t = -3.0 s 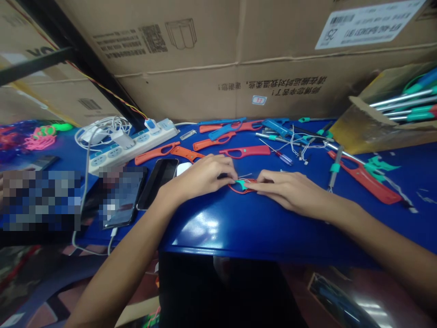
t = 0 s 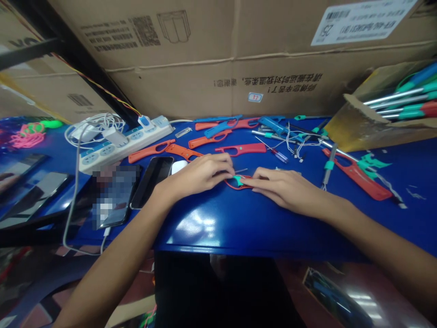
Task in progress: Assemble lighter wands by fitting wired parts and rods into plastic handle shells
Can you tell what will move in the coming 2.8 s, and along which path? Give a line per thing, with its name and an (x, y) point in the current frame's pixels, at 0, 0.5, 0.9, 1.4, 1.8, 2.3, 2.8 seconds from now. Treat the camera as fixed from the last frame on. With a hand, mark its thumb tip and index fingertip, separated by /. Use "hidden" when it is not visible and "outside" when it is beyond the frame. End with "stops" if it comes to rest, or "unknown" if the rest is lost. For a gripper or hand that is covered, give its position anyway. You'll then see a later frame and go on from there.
red lighter handle shell with green trigger: (238, 182) (237, 183) (238, 183) (239, 183) (240, 183) (242, 182) (246, 181)
left hand: (233, 176)/(235, 178) (233, 177)/(235, 181) (227, 176)/(229, 172) (224, 181)/(225, 182) (225, 180)/(227, 181) (228, 181)/(230, 181) (232, 181)/(234, 180)
right hand: (256, 191)/(240, 184) (256, 191)/(240, 185) (255, 191)/(242, 184) (254, 194)/(240, 183) (258, 191)/(241, 183) (258, 190)/(240, 182) (265, 186)/(247, 179)

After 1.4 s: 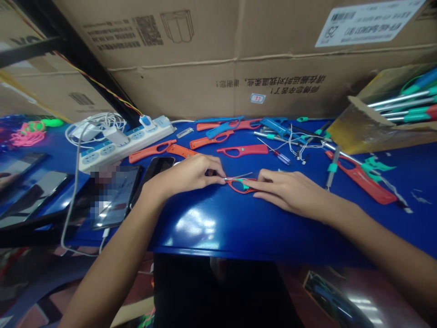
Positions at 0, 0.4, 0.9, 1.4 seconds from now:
right hand: (257, 196)/(242, 185) (260, 193)/(243, 184) (260, 192)/(242, 184) (267, 189)/(249, 181)

